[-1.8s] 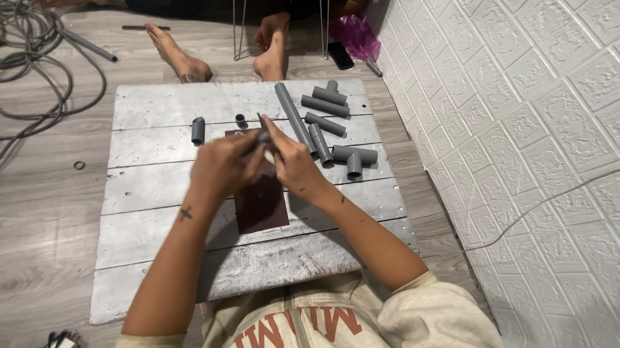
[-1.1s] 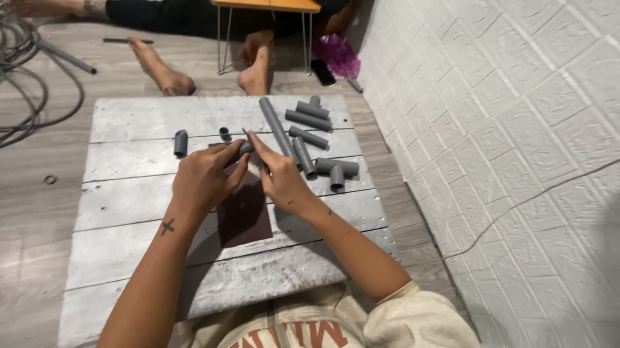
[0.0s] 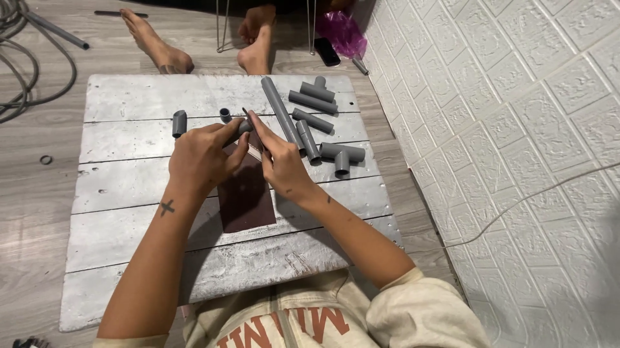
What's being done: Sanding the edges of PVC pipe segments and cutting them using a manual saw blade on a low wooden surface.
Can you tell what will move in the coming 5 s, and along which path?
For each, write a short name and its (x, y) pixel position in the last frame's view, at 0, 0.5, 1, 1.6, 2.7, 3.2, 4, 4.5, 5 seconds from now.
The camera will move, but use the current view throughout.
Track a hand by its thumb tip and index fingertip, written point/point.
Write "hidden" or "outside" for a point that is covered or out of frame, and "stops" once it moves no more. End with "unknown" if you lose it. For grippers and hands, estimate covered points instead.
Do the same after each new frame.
grey PVC pipe segment: (234, 133) (238, 137) (234, 135) (237, 137) (218, 134) (220, 190) (232, 243) (218, 140) (225, 150)
small folded maroon sandpaper piece: (252, 128) (252, 128) (250, 127) (250, 127) (270, 119) (262, 124) (265, 120) (249, 129) (262, 116)
left hand: (244, 134)/(240, 121) (246, 137)/(242, 125) (244, 138)/(239, 122) (245, 138)/(244, 124) (232, 136)/(232, 121) (231, 204)/(249, 184) (234, 263)/(258, 237) (225, 140)/(223, 128) (234, 151)/(233, 140)
right hand: (265, 146)/(248, 111) (263, 145)/(248, 113) (265, 146)/(246, 113) (264, 145)/(247, 112) (282, 132)/(270, 99) (274, 139)/(256, 105) (276, 144)/(265, 103) (267, 143)/(244, 108) (255, 133)/(236, 115)

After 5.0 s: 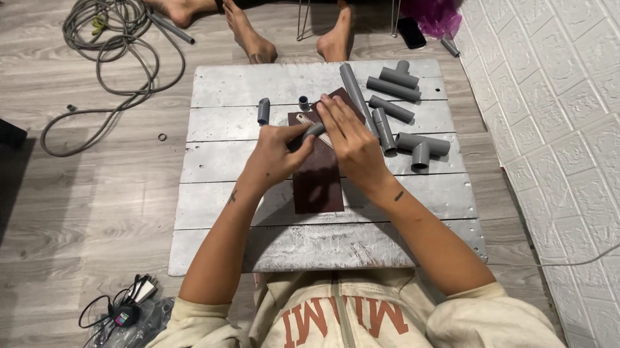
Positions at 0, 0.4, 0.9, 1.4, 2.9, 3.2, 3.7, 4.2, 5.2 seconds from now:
grey PVC pipe segment: (304, 137) (300, 135) (314, 145) (306, 140) (307, 130) (305, 127) (306, 130) (312, 137) (311, 137)
small folded maroon sandpaper piece: (342, 102) (338, 103) (340, 114) (327, 126) (326, 127) (324, 124) (330, 122) (326, 124) (325, 125)
left hand: (312, 138)/(312, 127) (309, 137)/(309, 126) (322, 144)/(330, 132) (313, 135)/(322, 130) (314, 132)/(314, 117) (312, 128)/(314, 115) (311, 131)/(313, 114) (319, 142)/(322, 124) (319, 141)/(319, 125)
right hand: (333, 121)/(317, 102) (342, 119)/(322, 100) (353, 128)/(343, 94) (336, 133)/(317, 109) (337, 142)/(322, 109) (337, 140)/(320, 106) (344, 136)/(332, 99) (337, 140)/(323, 109) (339, 141)/(321, 107)

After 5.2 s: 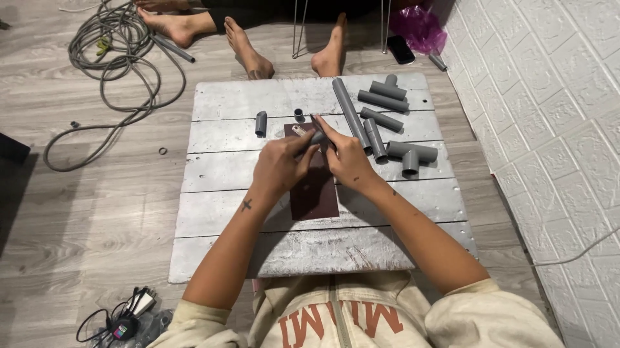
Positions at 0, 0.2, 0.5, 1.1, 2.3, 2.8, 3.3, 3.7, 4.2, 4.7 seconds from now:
grey PVC pipe segment: (307, 144) (306, 144) (302, 139) (300, 138) (298, 124) (319, 155) (321, 158) (319, 154) (328, 157) (328, 150)
small folded maroon sandpaper piece: (321, 132) (319, 133) (318, 135) (316, 136) (343, 129) stops
left hand: (315, 148)/(315, 133) (315, 149)/(314, 133) (309, 141)/(309, 129) (308, 140)/(307, 124) (267, 111)/(266, 100) (307, 201)/(301, 156) (314, 219)/(295, 153) (310, 223)/(295, 153) (315, 219)/(295, 154) (314, 220)/(295, 154)
right hand: (334, 148)/(317, 116) (333, 145)/(314, 117) (332, 145)/(312, 116) (332, 146)/(312, 118) (310, 172)/(317, 106) (312, 169)/(321, 161) (317, 179)/(322, 169) (313, 179)/(313, 164) (318, 179)/(327, 170) (314, 172)/(327, 165)

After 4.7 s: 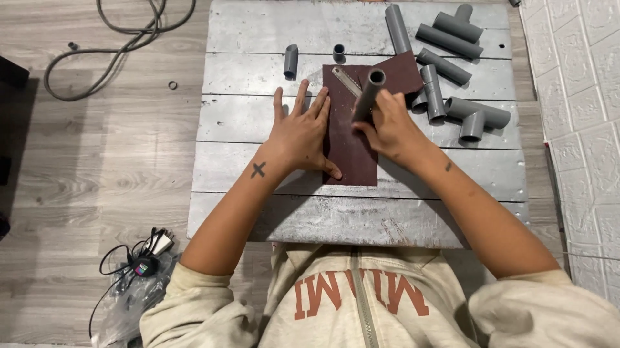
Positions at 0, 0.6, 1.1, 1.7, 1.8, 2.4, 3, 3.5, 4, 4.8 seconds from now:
grey PVC pipe segment: (368, 98) (365, 106) (357, 102) (363, 102) (353, 109) (357, 103) (356, 95) (349, 109) (349, 105) (355, 102)
right hand: (347, 124)/(364, 117) (349, 133)/(362, 118) (345, 127)/(355, 115) (347, 130)/(361, 117) (343, 133)/(354, 120) (346, 130)/(358, 114) (347, 123)/(358, 110) (345, 135)/(353, 120) (342, 132)/(350, 115) (344, 131)/(356, 116)

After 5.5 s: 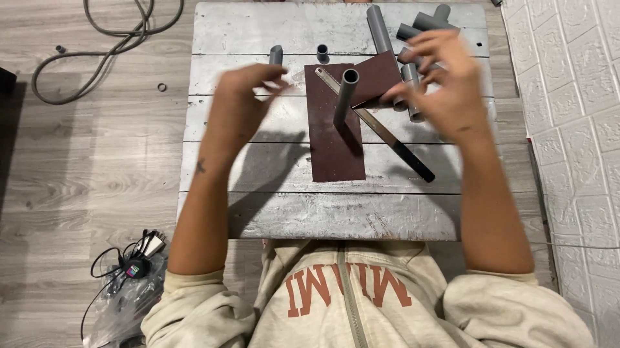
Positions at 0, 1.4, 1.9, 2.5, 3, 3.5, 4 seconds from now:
left hand: (285, 83)/(288, 71) (312, 186)/(331, 157) (174, 156)/(169, 136) (180, 146)/(177, 134) (136, 116)/(150, 137) (315, 151)/(317, 99) (322, 166)/(312, 101)
right hand: (385, 87)/(404, 58) (583, 228)/(550, 186) (468, 203)/(470, 184) (453, 201)/(461, 183) (550, 183)/(565, 167) (344, 140)/(349, 75) (333, 123)/(337, 112)

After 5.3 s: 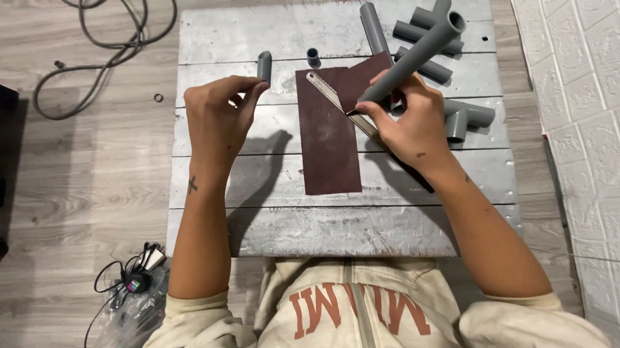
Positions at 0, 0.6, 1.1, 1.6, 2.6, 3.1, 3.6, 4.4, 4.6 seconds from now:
grey PVC pipe segment: (410, 63) (330, 109) (332, 112) (330, 120) (343, 107) (368, 76) (328, 135) (309, 125) (297, 108)
left hand: (265, 80)/(265, 83) (324, 158)/(318, 99) (323, 159)/(316, 100) (324, 170)/(310, 99) (326, 178)/(313, 99) (302, 109)/(295, 102) (335, 146)/(343, 119) (317, 139)/(326, 103) (307, 119)/(316, 84)
right hand: (356, 107)/(372, 85) (329, 131)/(335, 115) (332, 136)/(338, 120) (328, 142)/(332, 123) (330, 132)/(340, 125) (332, 112)/(342, 106) (333, 165)/(327, 163) (384, 142)/(398, 137) (392, 138)/(405, 142)

